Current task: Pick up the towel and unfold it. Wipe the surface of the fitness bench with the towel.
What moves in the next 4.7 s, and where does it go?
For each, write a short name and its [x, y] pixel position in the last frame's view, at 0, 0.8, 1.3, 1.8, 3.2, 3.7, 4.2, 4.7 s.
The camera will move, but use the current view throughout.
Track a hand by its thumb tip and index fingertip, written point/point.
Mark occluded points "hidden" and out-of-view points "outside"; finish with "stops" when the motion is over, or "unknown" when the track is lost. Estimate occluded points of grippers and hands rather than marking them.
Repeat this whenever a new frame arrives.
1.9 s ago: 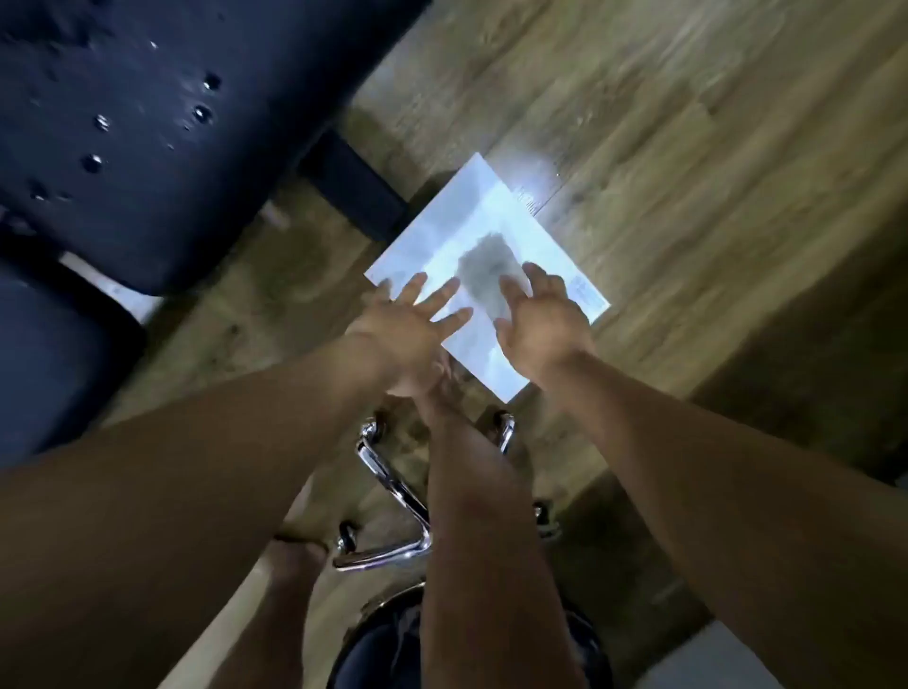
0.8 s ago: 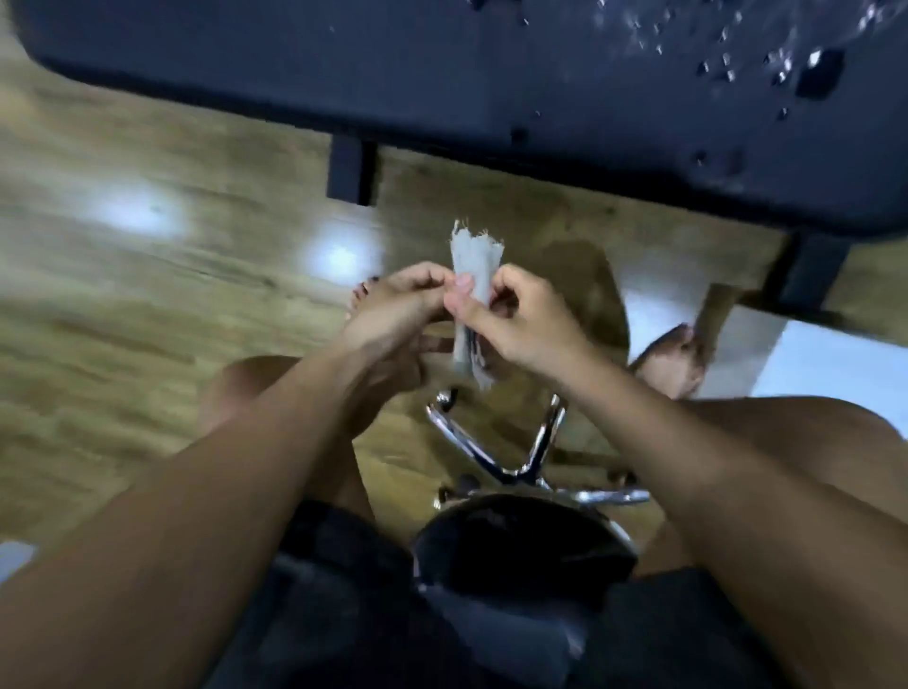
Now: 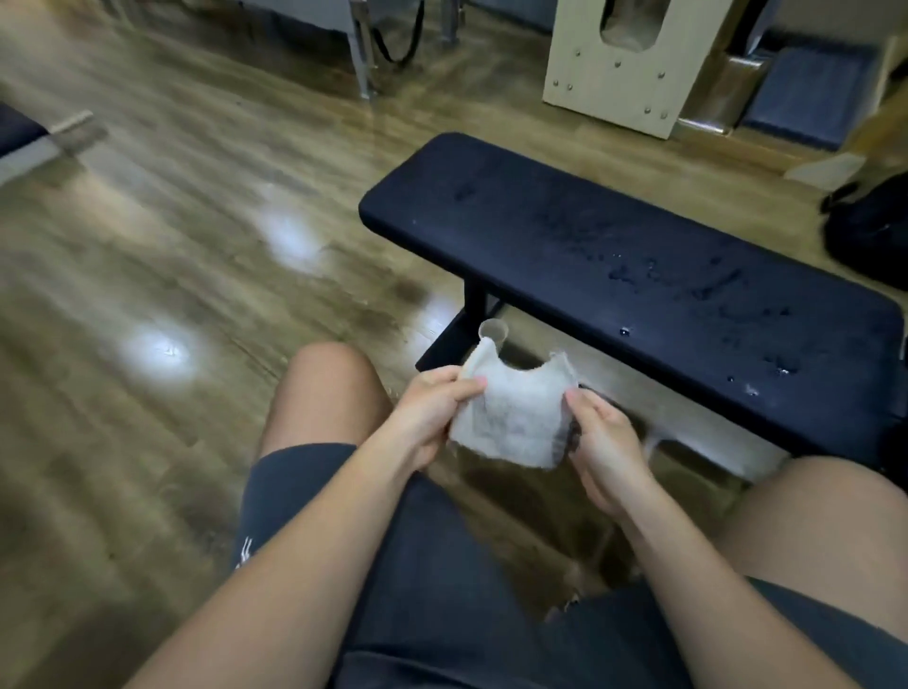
small light grey towel: [514, 412] [489, 380] [456, 282] [418, 315] [400, 237] [389, 236] [384, 200] [402, 185]
left hand: [478, 377]/[490, 384] [463, 344]/[474, 351] [428, 268]/[442, 264] [406, 298]/[412, 296] [387, 217]/[390, 221] [373, 214]/[375, 219] [374, 187]/[382, 197] [373, 223]/[384, 192]
right hand: [567, 386]/[545, 389] [518, 358]/[511, 346] [493, 272]/[487, 261] [434, 294]/[444, 289] [421, 221]/[419, 221] [424, 226]/[423, 216] [393, 222]/[386, 197] [407, 193]/[395, 188]

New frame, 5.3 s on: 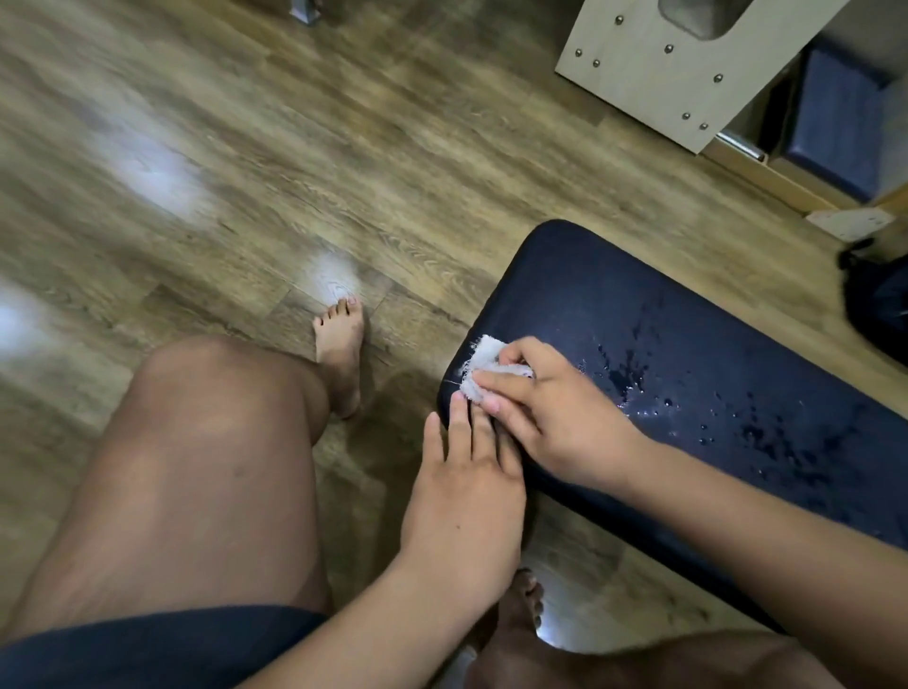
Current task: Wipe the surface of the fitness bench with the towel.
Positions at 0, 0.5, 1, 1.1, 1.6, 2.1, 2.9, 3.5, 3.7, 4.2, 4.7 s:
small light grey towel: [494, 372] [547, 238] [554, 266] [567, 244] [483, 355] [537, 452] [663, 487] [556, 390] [710, 481] [563, 391] [665, 419]
left hand: [512, 472]/[500, 389] [511, 474]/[495, 393] [511, 495]/[500, 411] [522, 493]/[500, 411] [519, 517]/[503, 434] [513, 469]/[512, 396] [532, 493]/[547, 410] [522, 499]/[549, 412] [532, 498]/[558, 413] [518, 479]/[544, 404] [564, 492]/[588, 417]
right hand: [485, 401]/[473, 381] [536, 256]/[526, 252] [551, 268]/[538, 260] [569, 246]/[562, 247] [485, 360]/[469, 352] [557, 474]/[543, 464] [668, 517]/[656, 501] [579, 417]/[558, 404] [698, 494]/[683, 479] [572, 420]/[551, 399] [675, 440]/[657, 418]

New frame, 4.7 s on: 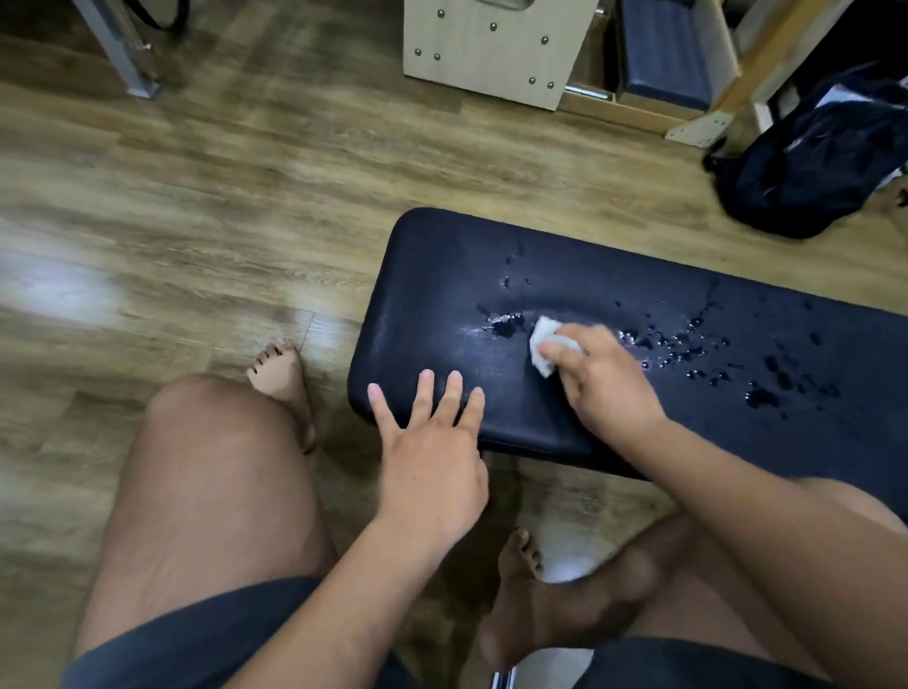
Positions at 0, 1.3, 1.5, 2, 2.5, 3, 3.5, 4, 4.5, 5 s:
small light grey towel: [553, 348] [521, 279] [523, 243] [497, 372] [476, 224] [487, 361] [546, 403] [503, 408] [700, 440] [687, 433]
left hand: [476, 438]/[477, 368] [471, 439]/[474, 362] [469, 437]/[474, 360] [475, 436]/[476, 365] [477, 445]/[478, 366] [481, 458]/[479, 377] [475, 451]/[485, 383] [439, 401]/[435, 347] [520, 453]/[534, 392] [514, 454]/[516, 391]
right hand: [567, 362]/[547, 349] [531, 287]/[518, 290] [528, 231]/[519, 231] [507, 389]/[490, 377] [498, 227]/[478, 232] [528, 369]/[485, 363] [535, 440]/[513, 413] [455, 422]/[443, 406] [702, 464]/[695, 439] [715, 469]/[695, 443]

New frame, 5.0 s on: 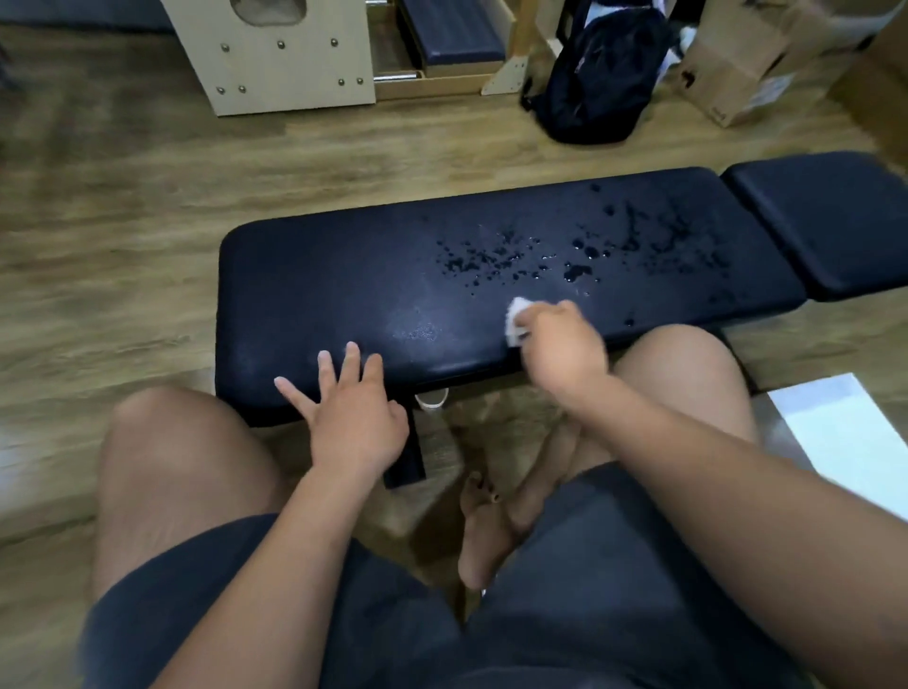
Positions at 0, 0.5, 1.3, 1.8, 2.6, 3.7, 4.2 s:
small light grey towel: [524, 322] [407, 353] [464, 336] [508, 343] [430, 213] [613, 305] [464, 344]
left hand: [385, 396]/[370, 346] [389, 405]/[372, 353] [398, 397]/[371, 345] [425, 396]/[395, 333] [413, 414]/[402, 344] [411, 400]/[403, 328] [411, 399]/[403, 330]
right hand: [552, 341]/[534, 328] [420, 379]/[411, 384] [475, 374]/[462, 347] [471, 384]/[470, 335] [429, 225]/[393, 207] [608, 327]/[582, 301] [448, 370]/[429, 341]

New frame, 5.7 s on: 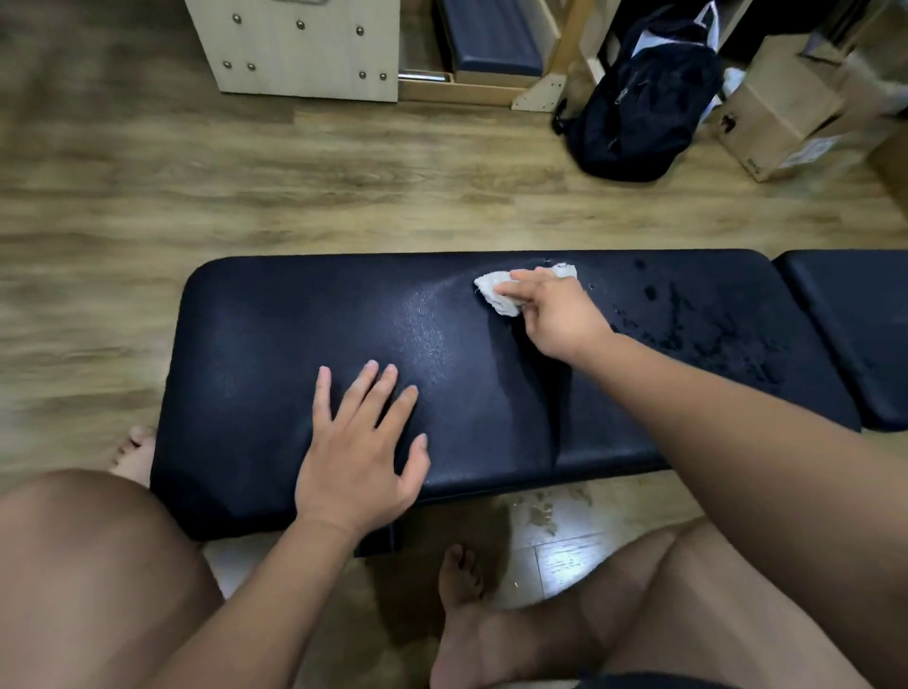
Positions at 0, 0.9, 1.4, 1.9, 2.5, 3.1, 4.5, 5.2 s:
small light grey towel: [522, 288] [526, 299] [513, 257] [560, 450] [487, 261] [518, 421] [612, 404] [728, 401]
left hand: [417, 436]/[402, 391] [412, 434]/[403, 390] [407, 434]/[403, 392] [408, 430]/[400, 389] [411, 431]/[403, 388] [411, 435]/[406, 387] [297, 518]/[317, 454] [429, 488]/[432, 434]
right hand: [535, 303]/[499, 290] [530, 317]/[509, 297] [524, 273]/[505, 259] [560, 485]/[532, 458] [511, 269]/[488, 257] [548, 444]/[526, 422] [607, 433]/[602, 415] [736, 429]/[727, 413]

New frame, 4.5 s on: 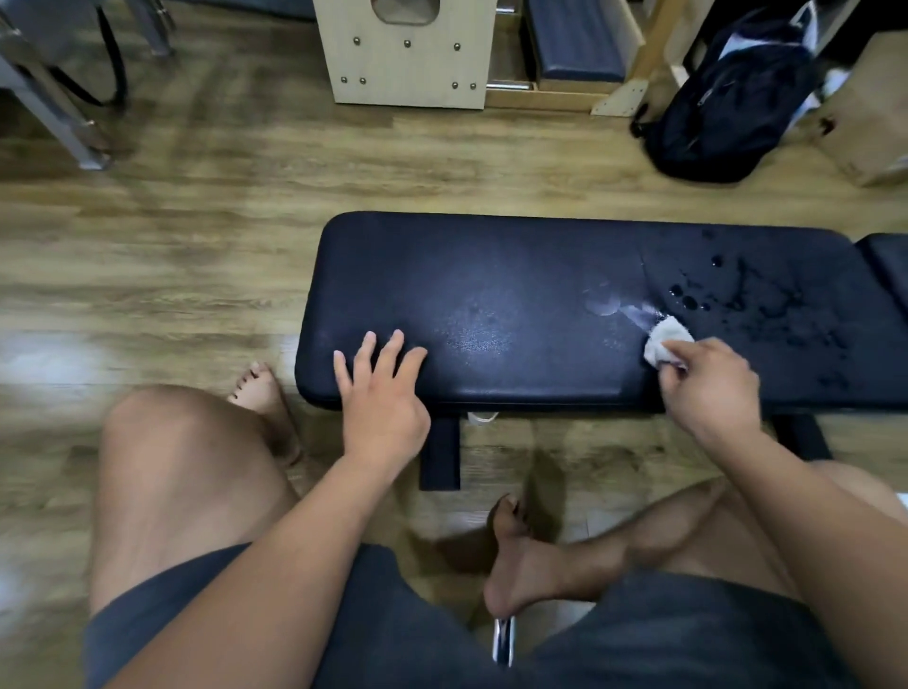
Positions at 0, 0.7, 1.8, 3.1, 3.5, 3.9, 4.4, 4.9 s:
small light grey towel: [670, 344] [787, 354] [602, 387] [631, 361] [897, 351] [624, 373] [786, 338] [651, 302]
left hand: [398, 401]/[414, 360] [501, 398]/[507, 356] [570, 368]/[553, 312] [565, 386]/[572, 292] stops
right hand: [663, 368]/[659, 357] [793, 378]/[786, 368] [629, 404]/[619, 391] [603, 402]/[596, 382] [865, 357]/[871, 355] [602, 403]/[594, 382] [750, 359]/[750, 364] [617, 329]/[615, 296]

